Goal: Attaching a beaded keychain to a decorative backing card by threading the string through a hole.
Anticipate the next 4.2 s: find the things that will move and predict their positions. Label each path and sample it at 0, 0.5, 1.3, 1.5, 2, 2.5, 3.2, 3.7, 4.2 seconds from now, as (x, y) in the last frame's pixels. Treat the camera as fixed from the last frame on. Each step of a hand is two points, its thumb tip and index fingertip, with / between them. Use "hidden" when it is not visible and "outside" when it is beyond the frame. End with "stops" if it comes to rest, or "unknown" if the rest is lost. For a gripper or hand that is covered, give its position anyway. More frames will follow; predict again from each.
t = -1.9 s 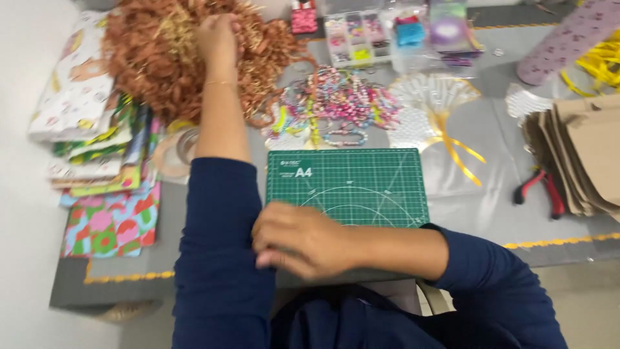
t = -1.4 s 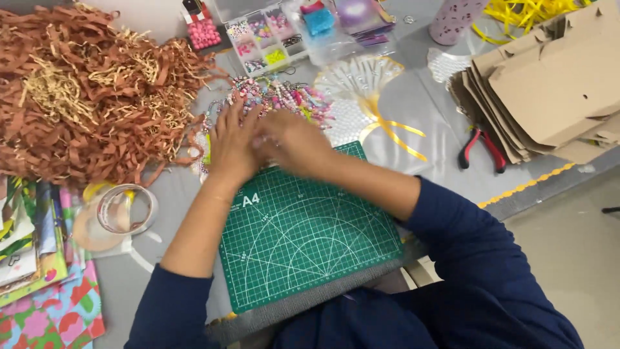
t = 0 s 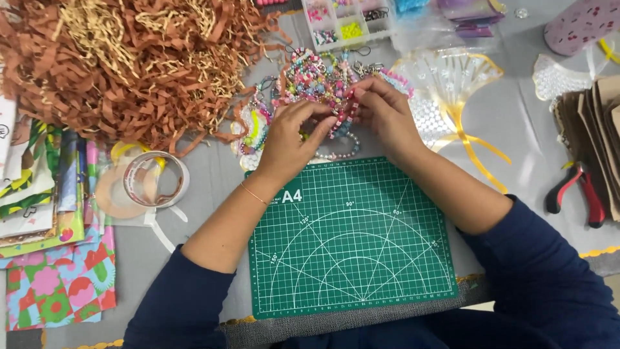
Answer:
pink beaded keychain with metal clasp: (343, 114) (336, 125) (355, 194) (348, 192) hidden hidden hidden hidden hidden
purple and green gradient backing card: (467, 4) (467, 4) (467, 4) (467, 4) (467, 4) outside outside (324, 192) (335, 197)
left hand: (335, 122)/(333, 113) (323, 109)/(323, 111) (328, 167)/(331, 162) (325, 164)/(329, 161) (392, 348)/outside outside (331, 183)/(334, 153) (314, 162)/(321, 161) (329, 170)/(324, 159)
right hand: (358, 89)/(346, 93) (334, 116)/(334, 110) (344, 169)/(338, 175) (344, 168)/(333, 173) (456, 68)/(443, 63) (478, 25)/(470, 14) (483, 25)/(494, 42) (356, 194)/(332, 182) (349, 157)/(347, 148)

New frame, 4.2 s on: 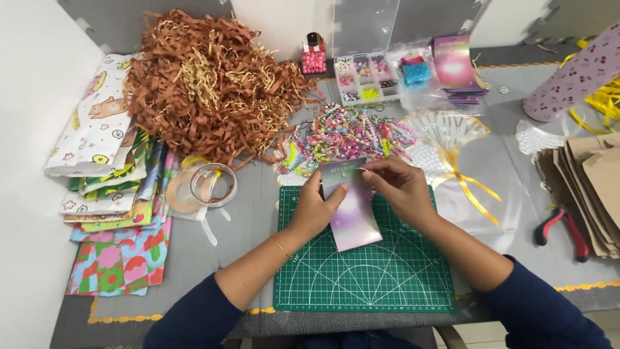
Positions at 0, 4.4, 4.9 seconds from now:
purple and green gradient backing card: (351, 206) (373, 224) (368, 223)
left hand: (347, 185)/(343, 178) (348, 194)/(343, 198) (345, 194)/(340, 196)

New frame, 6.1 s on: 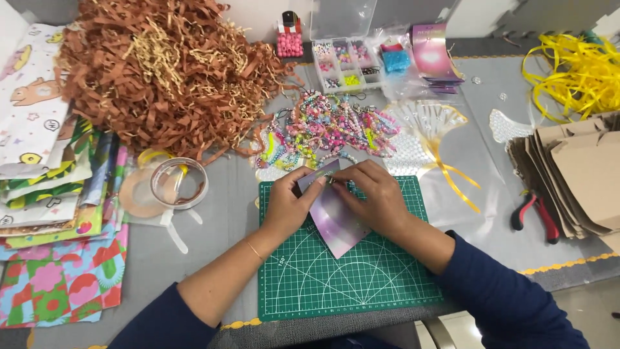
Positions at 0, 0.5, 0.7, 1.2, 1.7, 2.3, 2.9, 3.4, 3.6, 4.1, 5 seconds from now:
purple and green gradient backing card: (334, 211) (345, 215) (345, 220) (351, 219) (347, 212) (354, 215) (354, 202) (343, 183) (341, 184) (343, 183) (355, 179)
left hand: (323, 181)/(323, 188) (328, 189)/(329, 192) (325, 189)/(325, 195) (322, 189)/(331, 190) (321, 183)/(319, 157) (329, 188)/(329, 190) (323, 191)/(327, 183) (317, 179)/(312, 169) (329, 192)/(329, 184) (331, 190)/(329, 189) (341, 201)/(335, 196)
right hand: (335, 183)/(332, 175) (337, 186)/(335, 179) (336, 188)/(335, 183) (338, 185)/(339, 181) (339, 189)/(335, 185) (335, 192)/(335, 183) (353, 176)/(352, 171) (360, 177)/(362, 167) (339, 189)/(340, 181) stops

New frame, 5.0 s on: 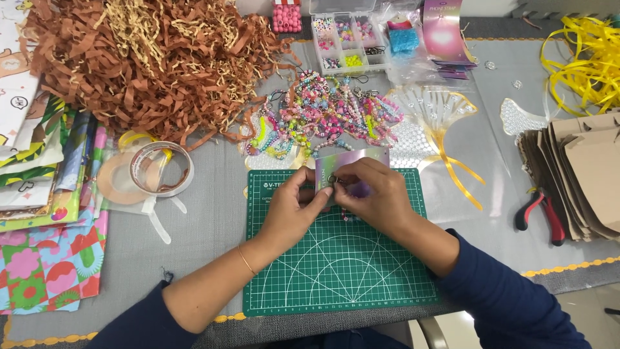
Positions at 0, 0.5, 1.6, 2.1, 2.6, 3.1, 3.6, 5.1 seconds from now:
pink beaded keychain with metal clasp: (346, 212) (345, 209) (347, 202) (344, 200) stops
purple and green gradient backing card: (351, 171) (350, 159) (354, 153) (358, 154) (351, 153) (352, 156) (352, 158) (349, 162)
left hand: (334, 194)/(329, 188) (335, 196)/(329, 186) (340, 196)/(346, 178) (337, 194)/(345, 176) (334, 189)/(345, 177) (320, 182)/(313, 147) (327, 183)/(326, 184) (331, 187)/(328, 175)
right hand: (333, 182)/(335, 175) (334, 179)/(339, 173) (341, 175)/(348, 168) (345, 172)/(352, 167) (344, 170)/(350, 168) (337, 177)/(330, 172) (337, 177)/(331, 174) (337, 170)/(340, 163)

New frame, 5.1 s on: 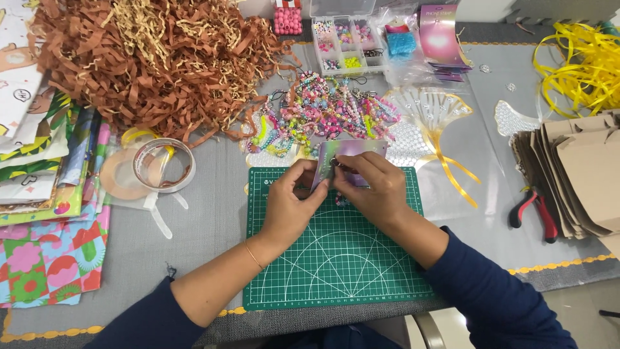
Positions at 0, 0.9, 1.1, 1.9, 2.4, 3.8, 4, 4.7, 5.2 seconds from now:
pink beaded keychain with metal clasp: (339, 198) (339, 195) (345, 185) (342, 190) (348, 199) (343, 193) (344, 187) hidden hidden
purple and green gradient backing card: (349, 160) (351, 153) (350, 149) (346, 152) (332, 171) (350, 154) (349, 151) stops
left hand: (331, 184)/(328, 172) (330, 181)/(332, 180) (330, 181)/(334, 184) (324, 174)/(319, 166) (325, 177)/(326, 181) (326, 176)/(316, 167) (333, 183)/(328, 176) stops
right hand: (336, 168)/(340, 160) (335, 168)/(339, 162) (342, 167)/(343, 163) (336, 166)/(333, 158) (335, 175)/(329, 172) (344, 168)/(344, 164) (341, 165)/(338, 166) stops

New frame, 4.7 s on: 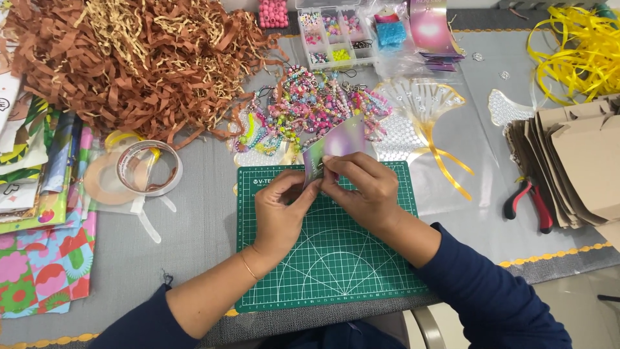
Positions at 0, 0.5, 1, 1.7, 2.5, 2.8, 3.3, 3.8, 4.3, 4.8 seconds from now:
pink beaded keychain with metal clasp: hidden hidden (336, 196) (339, 181) (327, 192) (338, 201) (317, 181) (305, 185) (304, 201) (306, 202)
purple and green gradient backing card: (335, 146) (332, 146) (339, 148) (335, 145) (345, 148) (352, 156) (314, 166) (288, 175) (294, 185) (295, 186)
left hand: (320, 183)/(319, 182) (317, 181)/(318, 178) (326, 178)/(326, 173) (316, 175)/(318, 173) (313, 169)/(316, 174) (316, 176)/(320, 170) (299, 164)/(289, 183) (264, 154)/(270, 155) (271, 166)/(275, 165) (270, 170)/(273, 166)
right hand: (324, 165)/(325, 166) (325, 166)/(325, 163) (330, 163)/(330, 163) (322, 167)/(325, 164) (317, 172)/(320, 167) (322, 181)/(321, 176) (320, 184)/(320, 176) (316, 205)/(315, 191) (329, 209)/(323, 204) (320, 217)/(318, 204)

